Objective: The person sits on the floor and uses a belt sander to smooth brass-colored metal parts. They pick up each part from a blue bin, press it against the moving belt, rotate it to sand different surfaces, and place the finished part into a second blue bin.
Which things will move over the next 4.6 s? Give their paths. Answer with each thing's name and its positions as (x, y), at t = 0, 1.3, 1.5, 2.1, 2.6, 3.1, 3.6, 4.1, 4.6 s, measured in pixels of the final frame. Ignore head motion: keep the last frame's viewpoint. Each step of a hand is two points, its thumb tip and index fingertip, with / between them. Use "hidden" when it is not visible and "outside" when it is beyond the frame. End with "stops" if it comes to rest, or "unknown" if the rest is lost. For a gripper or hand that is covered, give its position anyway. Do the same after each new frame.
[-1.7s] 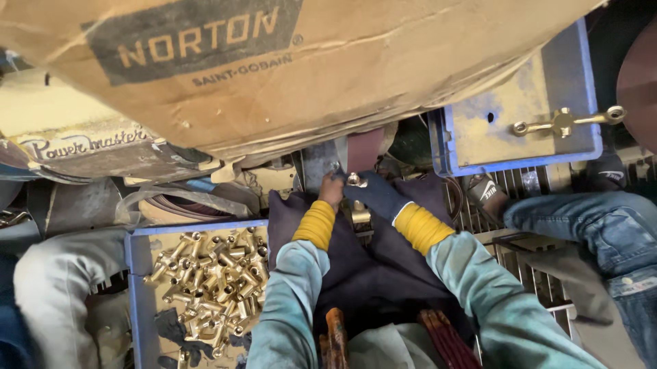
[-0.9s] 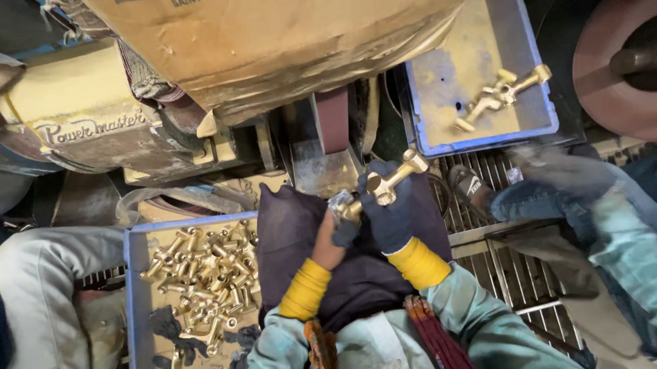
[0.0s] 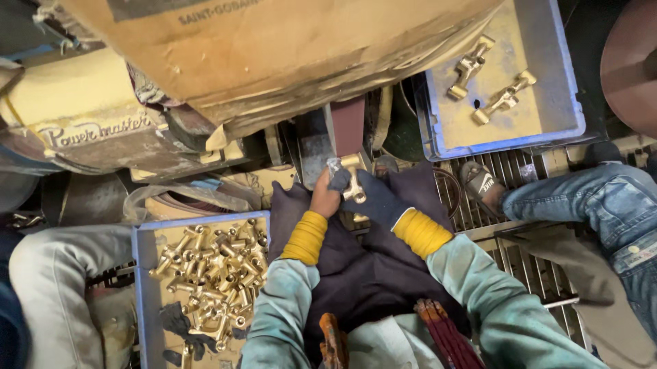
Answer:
brass cross-shaped faucet body: (354, 190) (361, 186) (359, 180) (357, 192) (360, 174) (356, 197) (381, 249) (359, 199) (358, 182)
left hand: (344, 176)/(346, 169) (350, 170)/(352, 165) (346, 175)/(343, 162) (345, 179)/(347, 168) (343, 167)/(340, 159) (345, 179)/(347, 176) (370, 237)/(367, 220) (345, 187)/(346, 174) (345, 170)/(345, 162)
right hand: (343, 206)/(344, 179) (349, 197)/(346, 175) (348, 186)/(343, 175) (348, 204)/(352, 185) (348, 178)/(343, 173) (348, 215)/(348, 189) (385, 266)/(386, 229) (350, 217)/(353, 186) (350, 192)/(347, 173)

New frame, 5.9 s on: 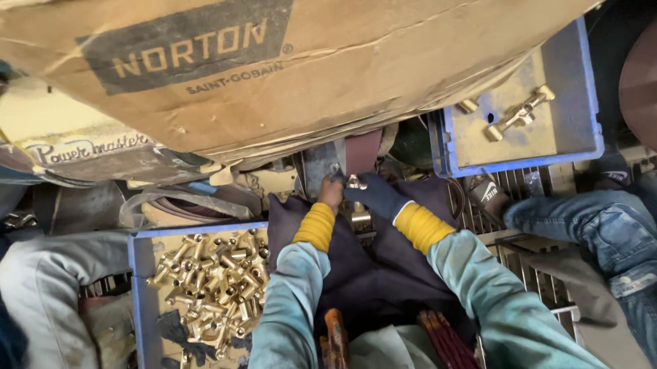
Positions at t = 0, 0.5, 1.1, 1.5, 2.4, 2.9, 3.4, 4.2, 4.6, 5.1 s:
brass cross-shaped faucet body: (356, 188) (355, 230) (403, 288) (397, 218) (377, 160) (380, 174) (401, 229) (393, 195) (376, 154) (380, 163)
left hand: (342, 178)/(343, 173) (340, 212)/(340, 202) (362, 271)/(372, 245) (357, 237)/(354, 211) (353, 185)/(354, 182) (350, 184)/(352, 181) (352, 246)/(351, 217) (359, 219)/(356, 198) (355, 185)/(357, 187) (353, 182)/(357, 184)
right hand: (346, 196)/(342, 187) (348, 250)/(346, 218) (412, 306)/(384, 281) (396, 233)/(392, 225) (379, 161)/(373, 157) (366, 186)/(366, 182) (395, 243)/(396, 218) (380, 214)/(384, 192) (378, 154)/(374, 154) (382, 163)/(376, 162)

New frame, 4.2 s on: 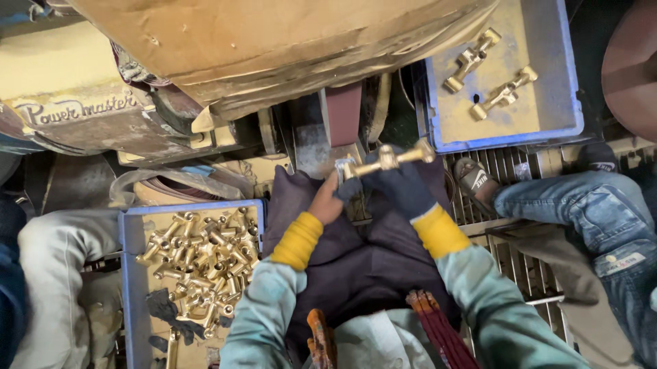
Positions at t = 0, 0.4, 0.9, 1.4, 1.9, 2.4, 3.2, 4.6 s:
brass cross-shaped faucet body: (387, 160) (374, 126) (377, 134) (375, 143) (390, 231) (396, 201) (375, 127) (407, 207)
left hand: (354, 184)/(352, 165) (352, 158)/(355, 160) (350, 153)/(354, 156) (348, 151)/(349, 154) (360, 222)/(359, 201) (352, 214)/(354, 191) (353, 165)/(356, 160) (357, 231)/(354, 200)
right hand: (374, 177)/(378, 154) (375, 122)/(371, 125) (379, 132)/(372, 132) (378, 140)/(359, 145) (396, 228)/(385, 210) (399, 218)/(393, 203) (370, 125)/(366, 119) (413, 201)/(405, 180)

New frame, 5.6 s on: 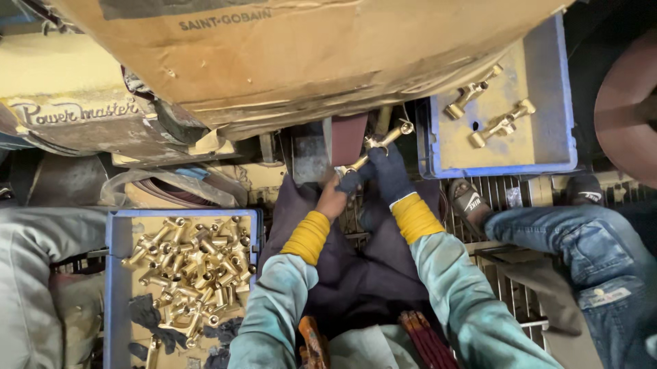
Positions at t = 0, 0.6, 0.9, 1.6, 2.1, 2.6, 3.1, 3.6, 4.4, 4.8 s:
brass cross-shaped faucet body: (376, 149) (378, 158) (377, 166) (388, 261) (338, 280) (401, 204) (375, 157) (380, 167) (227, 280) hidden
left hand: (354, 180)/(356, 182) (351, 177)/(354, 183) (349, 176)/(351, 181) (346, 282)/(343, 245) (297, 290)/(308, 291) (366, 228)/(363, 204) (357, 184)/(359, 183) (354, 178)/(357, 180) (210, 315)/(222, 302) (194, 309)/(218, 296)
right hand: (375, 151)/(371, 146) (379, 156)/(371, 158) (380, 165)/(366, 168) (374, 280)/(372, 249) (359, 306)/(352, 271) (389, 218)/(393, 198) (378, 151)/(372, 150) (378, 166)/(369, 168) (345, 248)/(338, 219) (350, 253)/(346, 226)

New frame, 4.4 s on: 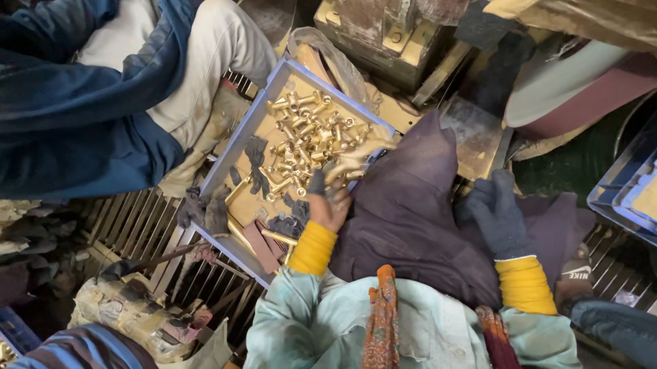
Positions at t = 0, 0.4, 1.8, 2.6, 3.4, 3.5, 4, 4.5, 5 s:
brass cross-shaped faucet body: hidden hidden outside (516, 269) (494, 177) (490, 179) (502, 178) (498, 177) (504, 179)
left hand: (321, 176)/(336, 173) (315, 162)/(338, 166) (480, 148)/(488, 161) (545, 254)/(562, 231) (488, 160)/(504, 149) (484, 162)/(498, 152) (515, 154)/(519, 148) (497, 158)/(512, 150) (518, 157)/(519, 156)
right hand: (472, 204)/(489, 175) (472, 212)/(488, 188) outside (505, 280)/(527, 244) (490, 177)/(507, 163) (489, 178)/(505, 163) (493, 175)/(516, 163) stops

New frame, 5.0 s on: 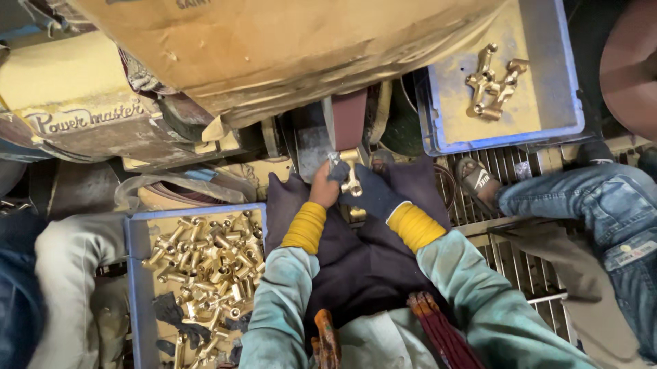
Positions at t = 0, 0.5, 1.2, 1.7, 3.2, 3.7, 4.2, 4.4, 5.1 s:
right hand: (341, 199)/(345, 176) (343, 180)/(336, 164) (342, 203)/(347, 182) (341, 177)/(335, 172) (340, 205)/(342, 168) (343, 183)/(340, 170) (343, 200)/(342, 173) (343, 202)/(345, 174) (342, 196)/(339, 173)

